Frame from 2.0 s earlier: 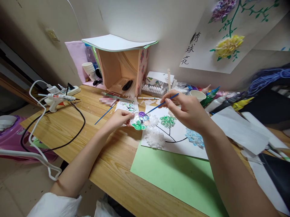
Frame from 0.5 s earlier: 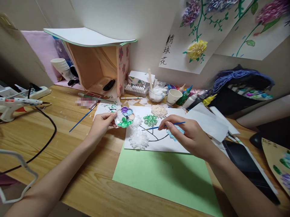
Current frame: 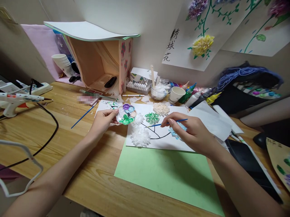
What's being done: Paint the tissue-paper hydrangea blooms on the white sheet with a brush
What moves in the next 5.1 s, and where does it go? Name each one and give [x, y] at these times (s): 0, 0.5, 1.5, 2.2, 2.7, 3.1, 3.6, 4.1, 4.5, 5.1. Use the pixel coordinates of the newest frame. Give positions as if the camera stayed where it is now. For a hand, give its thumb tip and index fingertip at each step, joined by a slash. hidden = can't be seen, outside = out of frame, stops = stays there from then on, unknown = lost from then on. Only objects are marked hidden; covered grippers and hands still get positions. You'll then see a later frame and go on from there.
flower-shaped paint palette: [126, 115] [126, 114] [127, 115] [127, 115] [131, 121] [132, 122] [129, 119] stops
blue-handled paintbrush: [166, 124] [168, 122] [167, 124] [164, 126] [165, 117] [161, 119] [165, 126] stops
left hand: [122, 110]/[121, 116] [123, 110]/[121, 115] [123, 111]/[121, 115] [124, 111]/[122, 115] [127, 114]/[125, 121] [128, 116]/[124, 125] [125, 113]/[122, 120] stops
right hand: [168, 122]/[163, 127] [169, 119]/[164, 126] [169, 119]/[163, 126] [166, 121]/[162, 129] [169, 120]/[161, 117] [167, 123]/[159, 120] [169, 122]/[164, 128] stops

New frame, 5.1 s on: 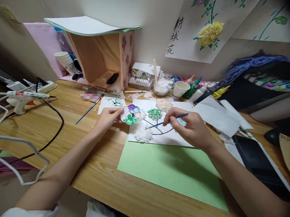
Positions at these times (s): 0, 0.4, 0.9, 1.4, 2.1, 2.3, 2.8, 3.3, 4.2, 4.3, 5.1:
blue-handled paintbrush: [166, 122] [167, 118] [163, 114] [179, 115] [165, 118] [166, 119] [165, 119] [167, 117] [165, 118] [165, 118] [168, 111]
right hand: [171, 117]/[167, 124] [172, 114]/[167, 120] [168, 117]/[160, 116] [181, 111]/[173, 118] [170, 112]/[165, 121] [170, 113]/[167, 123] [169, 113]/[165, 121] [171, 110]/[166, 120] [169, 112]/[164, 121] [169, 113]/[165, 120] [172, 113]/[164, 113]

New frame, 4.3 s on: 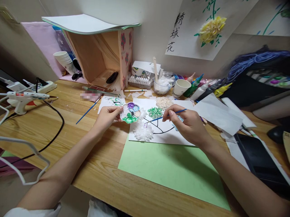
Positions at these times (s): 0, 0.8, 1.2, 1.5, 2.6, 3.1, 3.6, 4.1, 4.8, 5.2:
flower-shaped paint palette: [130, 113] [132, 115] [133, 117] [130, 113] [130, 112] [130, 111] [129, 111] [130, 111] [132, 113] [138, 118]
blue-handled paintbrush: [165, 117] [168, 110] [163, 115] [179, 119] [176, 132] [178, 131] [178, 131] [177, 130] [182, 128] [165, 130]
left hand: [127, 108]/[125, 114] [128, 109]/[126, 117] [129, 110]/[127, 118] [127, 108]/[125, 114] [127, 107]/[124, 113] [126, 107]/[123, 114] [126, 107]/[123, 113] [126, 107]/[123, 113] [127, 108]/[125, 116] [133, 112]/[131, 121]
right hand: [169, 112]/[165, 119] [173, 112]/[165, 112] [169, 118]/[160, 116] [185, 120]/[178, 117] [180, 132]/[175, 133] [184, 130]/[179, 132] [185, 131]/[180, 133] [183, 130]/[177, 132] [187, 134]/[180, 131] [172, 139]/[162, 130]

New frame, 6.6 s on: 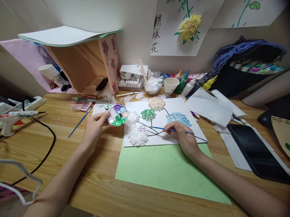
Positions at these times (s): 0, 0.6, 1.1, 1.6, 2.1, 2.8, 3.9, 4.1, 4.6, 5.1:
flower-shaped paint palette: [118, 115] [118, 115] [118, 115] [119, 116] [119, 116] [119, 116] [126, 122] [126, 122] [131, 122] [134, 125]
blue-handled paintbrush: [168, 130] [168, 132] [167, 134] [167, 137] [170, 138] [172, 143] [169, 140] [171, 137] [160, 134] [157, 133]
left hand: [112, 112]/[111, 118] [114, 114]/[112, 118] [115, 114]/[113, 117] [114, 113]/[113, 119] [114, 113]/[113, 120] [114, 113]/[112, 120] [123, 118]/[121, 125] [121, 117]/[121, 122] [126, 120]/[126, 124] [129, 121]/[130, 126]
right hand: [175, 123]/[166, 131] [174, 126]/[165, 134] [174, 131]/[165, 138] [173, 136]/[165, 140] [177, 137]/[167, 141] [179, 142]/[168, 145] [177, 140]/[166, 144] [179, 136]/[168, 140] [167, 142]/[157, 135] [163, 142]/[154, 133]

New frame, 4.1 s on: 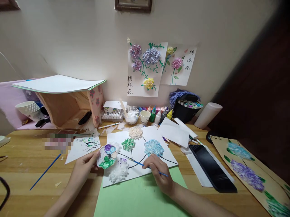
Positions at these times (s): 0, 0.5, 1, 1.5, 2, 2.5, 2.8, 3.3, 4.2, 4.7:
flower-shaped paint palette: [107, 157] [112, 156] [114, 158] [114, 158] [109, 153] [107, 151] stops
blue-handled paintbrush: [146, 166] [137, 165] [135, 164] [136, 166] [152, 162] [151, 167] [150, 166] [151, 167] [143, 162] [144, 164]
left hand: [102, 152]/[103, 157] [107, 154]/[107, 158] [110, 156]/[111, 161] [110, 156]/[110, 161] [104, 152]/[102, 157] [100, 151]/[99, 155] stops
right hand: [151, 164]/[144, 170] [143, 173]/[134, 167] [141, 173]/[132, 164] [141, 174]/[131, 165] [153, 163]/[149, 164] [151, 165]/[150, 171] [150, 164]/[149, 170] [151, 165]/[149, 171] [144, 160]/[141, 166] [144, 161]/[141, 167]

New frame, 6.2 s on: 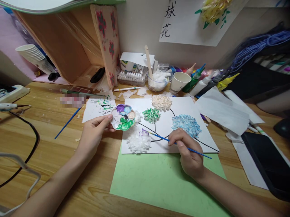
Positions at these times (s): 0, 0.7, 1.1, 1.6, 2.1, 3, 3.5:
flower-shaped paint palette: [123, 118] [123, 117] [123, 117] [124, 121] [125, 124] [120, 118] [119, 117]
blue-handled paintbrush: [176, 144] [174, 141] [173, 141] [172, 132] [160, 123] [160, 116] [160, 116]
left hand: [116, 115]/[114, 122] [116, 116]/[114, 122] [115, 115]/[114, 122] [118, 117]/[118, 127] [118, 119]/[122, 128] [113, 115]/[113, 123] [114, 114]/[112, 123]
right hand: [178, 140]/[171, 146] [176, 138]/[169, 144] [175, 137]/[167, 142] [172, 133]/[161, 132] [159, 123]/[149, 125] [160, 109]/[154, 119] [161, 110]/[155, 121]

